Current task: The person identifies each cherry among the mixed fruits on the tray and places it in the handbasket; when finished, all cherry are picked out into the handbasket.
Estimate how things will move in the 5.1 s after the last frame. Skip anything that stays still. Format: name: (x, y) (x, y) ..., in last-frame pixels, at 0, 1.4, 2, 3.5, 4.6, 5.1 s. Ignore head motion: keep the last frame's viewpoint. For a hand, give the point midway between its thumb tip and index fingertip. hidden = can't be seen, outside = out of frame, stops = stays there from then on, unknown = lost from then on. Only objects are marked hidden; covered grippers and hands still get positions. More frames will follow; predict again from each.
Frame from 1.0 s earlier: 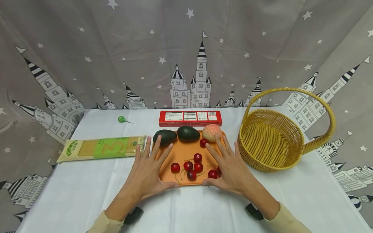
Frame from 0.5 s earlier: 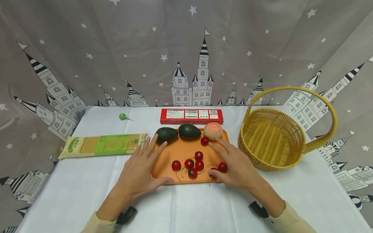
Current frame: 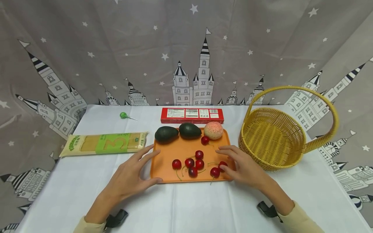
red cherry: (223, 166) (228, 162) (248, 145) (252, 137) stops
left hand: (155, 165) (148, 175) stops
right hand: (211, 160) (220, 164) (240, 146) (244, 138) (241, 143) (225, 157)

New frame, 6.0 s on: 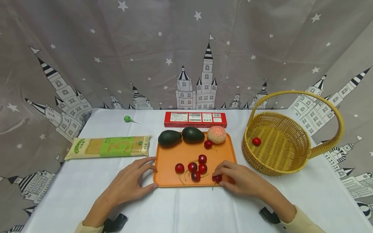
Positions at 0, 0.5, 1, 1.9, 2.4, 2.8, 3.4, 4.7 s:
red cherry: (217, 177) (220, 175) (240, 156) (263, 148) (268, 145) (267, 144) (267, 145) hidden
right hand: (210, 180) (213, 177) (232, 160) (256, 149) (260, 147) (259, 145) (258, 146) (239, 148)

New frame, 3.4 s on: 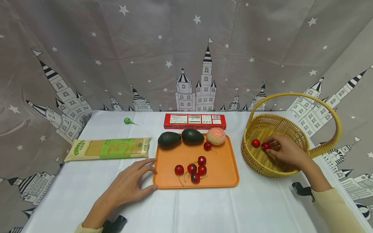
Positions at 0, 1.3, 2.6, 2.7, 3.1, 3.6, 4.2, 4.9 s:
red cherry: (202, 161) hidden (201, 161) (202, 160) (202, 161) (207, 159) (222, 154) (243, 147)
right hand: (257, 147) (238, 149) (197, 162) (196, 162) (196, 163) (199, 162) (214, 158) (236, 149)

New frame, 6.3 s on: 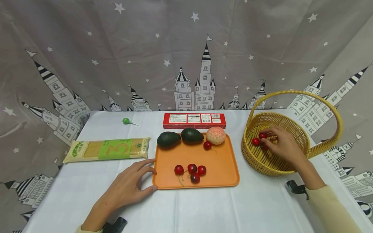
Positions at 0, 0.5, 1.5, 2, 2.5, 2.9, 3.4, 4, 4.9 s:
right hand: (255, 137) (254, 137) (254, 135) (254, 132) (247, 136) (235, 141) (214, 148) (204, 150) (202, 151)

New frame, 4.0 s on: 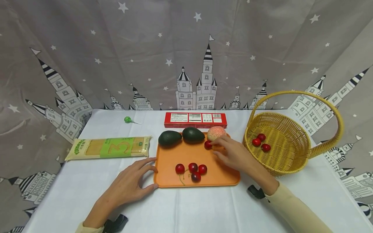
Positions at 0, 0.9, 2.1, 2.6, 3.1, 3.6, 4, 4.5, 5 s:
red cherry: (208, 145) (208, 146) (220, 148) (234, 145) (250, 142) (256, 142) (256, 144) (255, 146) (254, 148)
right hand: (205, 149) (203, 150) (211, 150) (225, 147) (241, 144) (247, 144) (247, 145) (246, 147) (245, 149)

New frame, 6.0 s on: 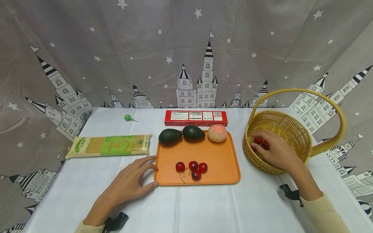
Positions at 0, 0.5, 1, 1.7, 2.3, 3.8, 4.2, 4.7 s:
red cherry: (203, 168) (203, 168) (203, 168) (203, 168) (204, 170) (241, 147) (251, 143) (263, 138)
right hand: (244, 141) (231, 144) (212, 153) (196, 169) (197, 172) (234, 150) (244, 146) (255, 140)

